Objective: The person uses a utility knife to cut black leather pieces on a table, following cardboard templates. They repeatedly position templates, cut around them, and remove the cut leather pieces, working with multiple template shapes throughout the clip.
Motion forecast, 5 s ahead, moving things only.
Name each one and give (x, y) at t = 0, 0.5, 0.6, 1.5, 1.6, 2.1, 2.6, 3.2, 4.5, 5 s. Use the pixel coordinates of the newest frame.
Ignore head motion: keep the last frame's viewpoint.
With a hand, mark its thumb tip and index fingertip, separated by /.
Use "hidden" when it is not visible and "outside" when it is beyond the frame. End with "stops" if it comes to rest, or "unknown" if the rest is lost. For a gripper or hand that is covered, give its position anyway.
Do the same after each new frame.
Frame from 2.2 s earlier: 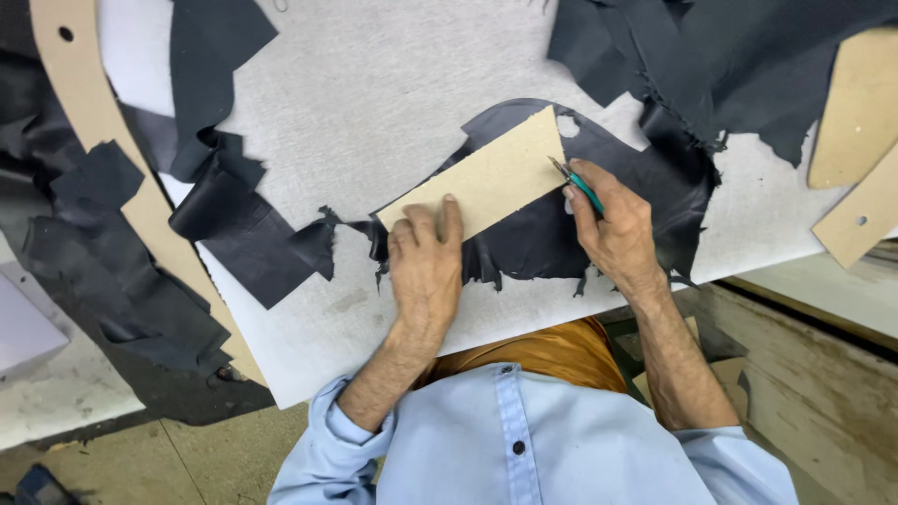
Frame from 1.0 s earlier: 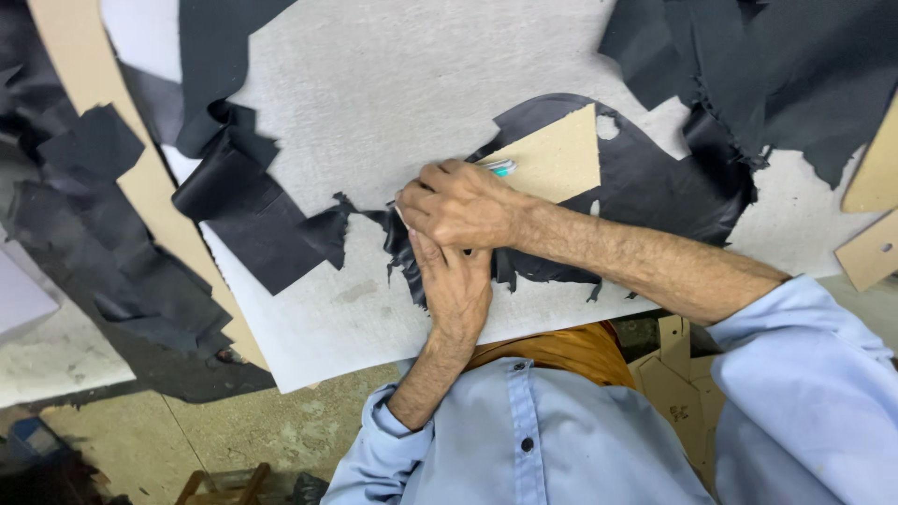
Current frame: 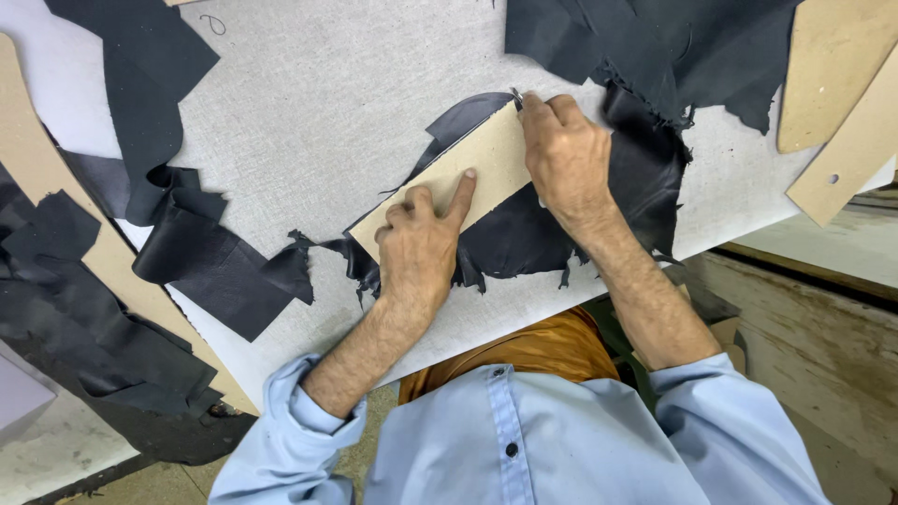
teal utility knife: (521, 104) (548, 191) (552, 194) (525, 220) (522, 223) (505, 239) (474, 231) (588, 167) (568, 247) (584, 272)
short angled cardboard template: (449, 182) (462, 179) (460, 178) (480, 181) (478, 179) (480, 176) (467, 182) (455, 169) (342, 125) (342, 125)
black leather panel: (217, 269) (217, 269) (217, 269) (217, 269) (217, 269) (217, 269) (217, 269) (217, 269) (221, 297) (485, 298)
left hand: (432, 232)/(464, 180) (434, 216)/(476, 163) (434, 212)/(477, 160) (443, 194)/(506, 130) (440, 198)/(504, 130) (443, 195)/(505, 131) (439, 201)/(487, 146) (444, 186)/(470, 123) (173, 227)/(160, 231) (471, 305)/(451, 276)
right hand: (531, 118)/(534, 99) (549, 198)/(553, 184) (557, 203)/(559, 192) (408, 269)/(401, 264) (427, 290)/(412, 267) (442, 284)/(425, 273) (428, 286)/(424, 276) (576, 177)/(573, 150) (539, 232)/(544, 205) (507, 291)/(499, 272)

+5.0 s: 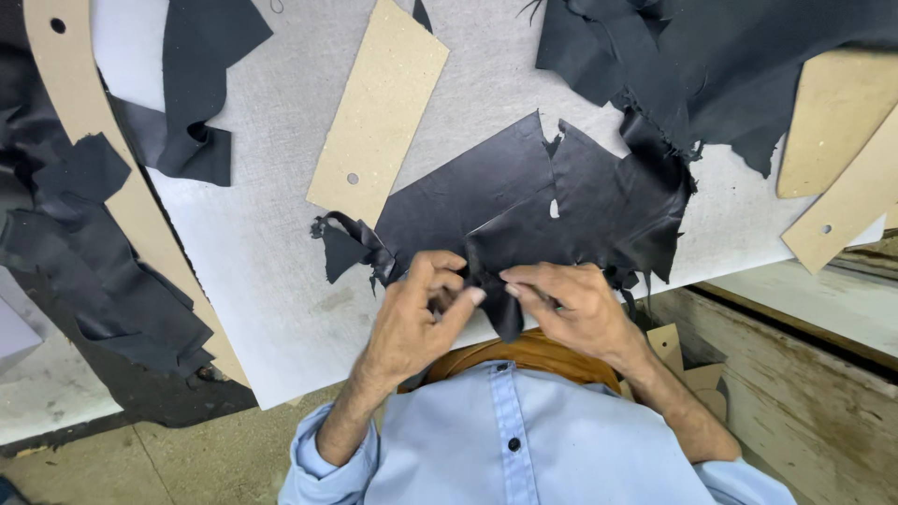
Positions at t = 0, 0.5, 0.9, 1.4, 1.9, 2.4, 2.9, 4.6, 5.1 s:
teal utility knife: (586, 285) (598, 311) (606, 330) (611, 289) (616, 243) (622, 191) (637, 152) hidden hidden
ragged black leather scrap: (568, 217) (568, 217) (568, 217) (568, 217) (568, 217) (568, 217) (568, 217) (542, 126) (543, 151)
black leather panel: (491, 292) (502, 335) (503, 331) (498, 293) (508, 247) (481, 195) (485, 182) (322, 136) hidden
angled black leather panel: (463, 189) (463, 189) (463, 189) (463, 189) (463, 189) (473, 180) (484, 170) (325, 131) hidden
left hand: (476, 299)/(460, 269) (494, 349)/(483, 303) (477, 350)/(484, 311) (508, 329)/(480, 267) (501, 272)/(489, 235) (428, 222)/(407, 195) (463, 205)/(446, 141) (311, 114)/(329, 96) unknown
right hand: (511, 291)/(506, 271) (516, 356)/(520, 321) (516, 367)/(514, 350) (535, 277)/(525, 262) (539, 230)/(526, 212) (520, 173)/(534, 128) (532, 167)/(527, 140) (508, 194)/(529, 195) (515, 212)/(536, 220)

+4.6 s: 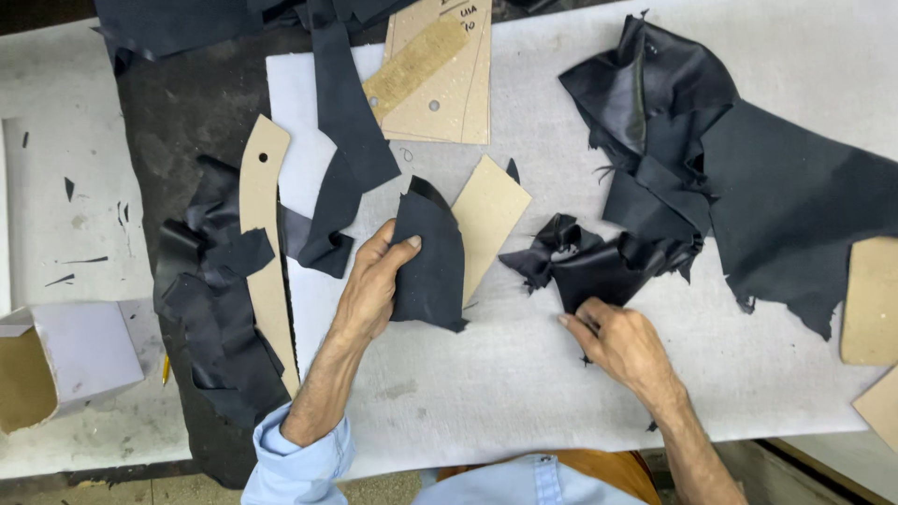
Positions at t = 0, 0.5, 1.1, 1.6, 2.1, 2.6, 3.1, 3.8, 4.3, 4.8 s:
teal utility knife: hidden hidden hidden (627, 441) (663, 429) (701, 417) (703, 402) (707, 366) (741, 391) (726, 404)
short angled cardboard template: (484, 222) (484, 222) (484, 222) (421, 206) (414, 218) stops
ragged black leather scrap: (603, 267) (602, 287) (589, 286) (577, 269) (573, 260) (567, 259) (622, 440) (548, 337) (602, 307) (572, 316)
thin curved leather offcut: (514, 170) (514, 170) (514, 170) (467, 191) (475, 201) stops
right hand: (567, 319)/(586, 323) (570, 335)/(590, 345) (567, 331)/(584, 335) (602, 420)/(609, 405) (624, 442)/(631, 436) (674, 411)/(681, 381) (620, 362)/(624, 331) (704, 315)/(689, 328) (716, 370)/(734, 355) (637, 360)/(642, 332)

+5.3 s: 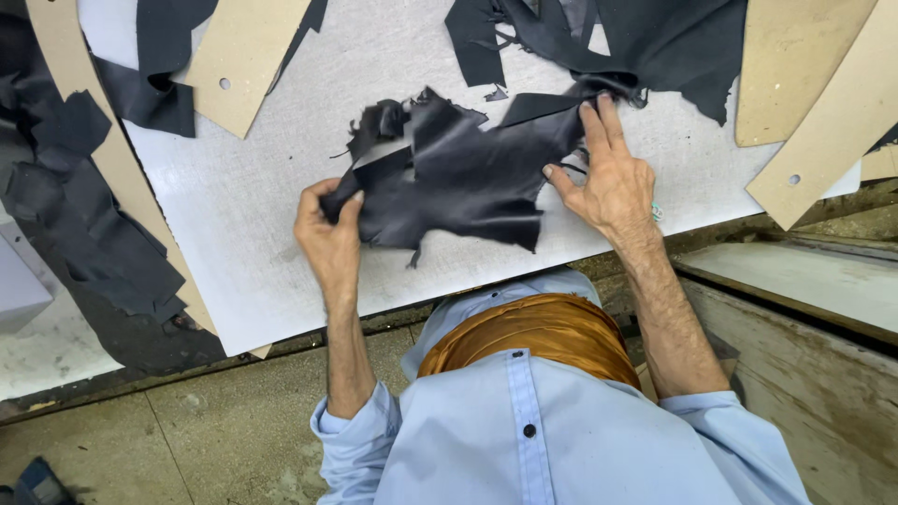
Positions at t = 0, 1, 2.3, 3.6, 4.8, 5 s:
teal utility knife: (654, 212) (589, 279) hidden hidden (643, 285) (781, 233)
ragged black leather scrap: (456, 171) (430, 186) (416, 183) (433, 189) (460, 183) (460, 183)
left hand: (359, 196)/(345, 185) (330, 228)/(292, 214) (555, 219)/(531, 136) (381, 237)/(330, 186) (463, 248)/(421, 185) (476, 241)/(435, 178)
right hand: (553, 173)/(588, 113) (496, 253)/(510, 225) (575, 54)/(596, 36) (544, 175)/(576, 132) (628, 262)/(645, 245) (765, 204)/(810, 204)

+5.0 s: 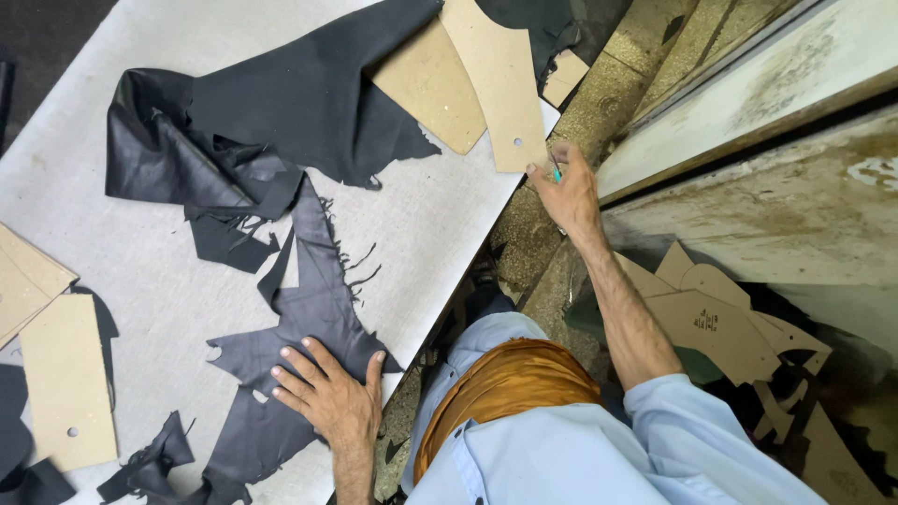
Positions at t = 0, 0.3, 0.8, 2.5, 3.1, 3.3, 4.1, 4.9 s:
teal utility knife: (554, 171) (549, 156) (517, 130) outside (445, 91) (435, 77) outside (487, 183)
wide curved cardboard template: (498, 70) (493, 72) (451, 33) hidden hidden hidden hidden hidden
matte dark leather sheet: (540, 25) (540, 25) (540, 25) outside outside stops
left hand: (379, 355)/(307, 342) (372, 321)/(297, 315) (345, 321)/(277, 322) (420, 135)/(419, 91) (399, 258)/(341, 246) (361, 294)/(294, 306) (368, 281)/(290, 299) (391, 250)/(380, 237)
right hand: (524, 166)/(551, 140) (519, 163)/(540, 138) (494, 131)/(487, 132) outside (428, 91)/(415, 71) (354, 27)/(342, 8) outside (464, 185)/(473, 173)

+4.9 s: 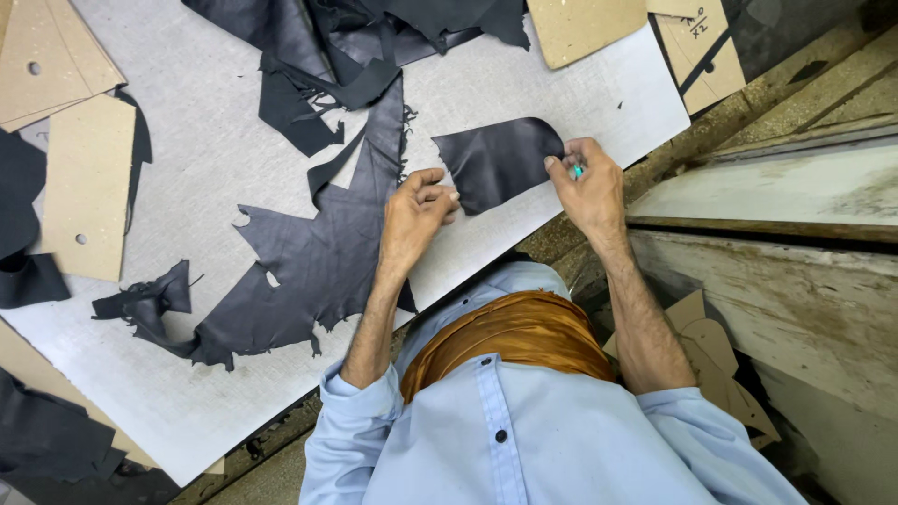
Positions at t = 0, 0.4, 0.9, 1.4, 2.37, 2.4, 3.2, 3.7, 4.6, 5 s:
teal utility knife: (575, 168) (598, 179) (614, 166) (559, 162) (568, 174) (564, 171) (523, 249) (549, 293) (538, 285) (538, 292)
small rounded black leather piece: (498, 163) (496, 159) (498, 162) (491, 169) (494, 169) (493, 169) (480, 197) (512, 312) (512, 297) (506, 300)
left hand: (448, 195)/(440, 174) (527, 230)/(493, 177) (535, 229)/(481, 164) (463, 213)/(438, 161) (497, 274)/(469, 230) (495, 274)/(469, 233) (483, 270)/(454, 231) (489, 304)/(502, 290) (507, 305)/(503, 273) (490, 290)/(492, 281)
right hand: (551, 160)/(565, 151) (586, 176)/(599, 165) (601, 164)/(605, 146) (554, 166)/(553, 154) (545, 170)/(566, 144) (542, 168)/(565, 142) (507, 240)/(508, 229) (542, 297)/(540, 284) (534, 292)/(532, 285) (537, 298)/(531, 286)

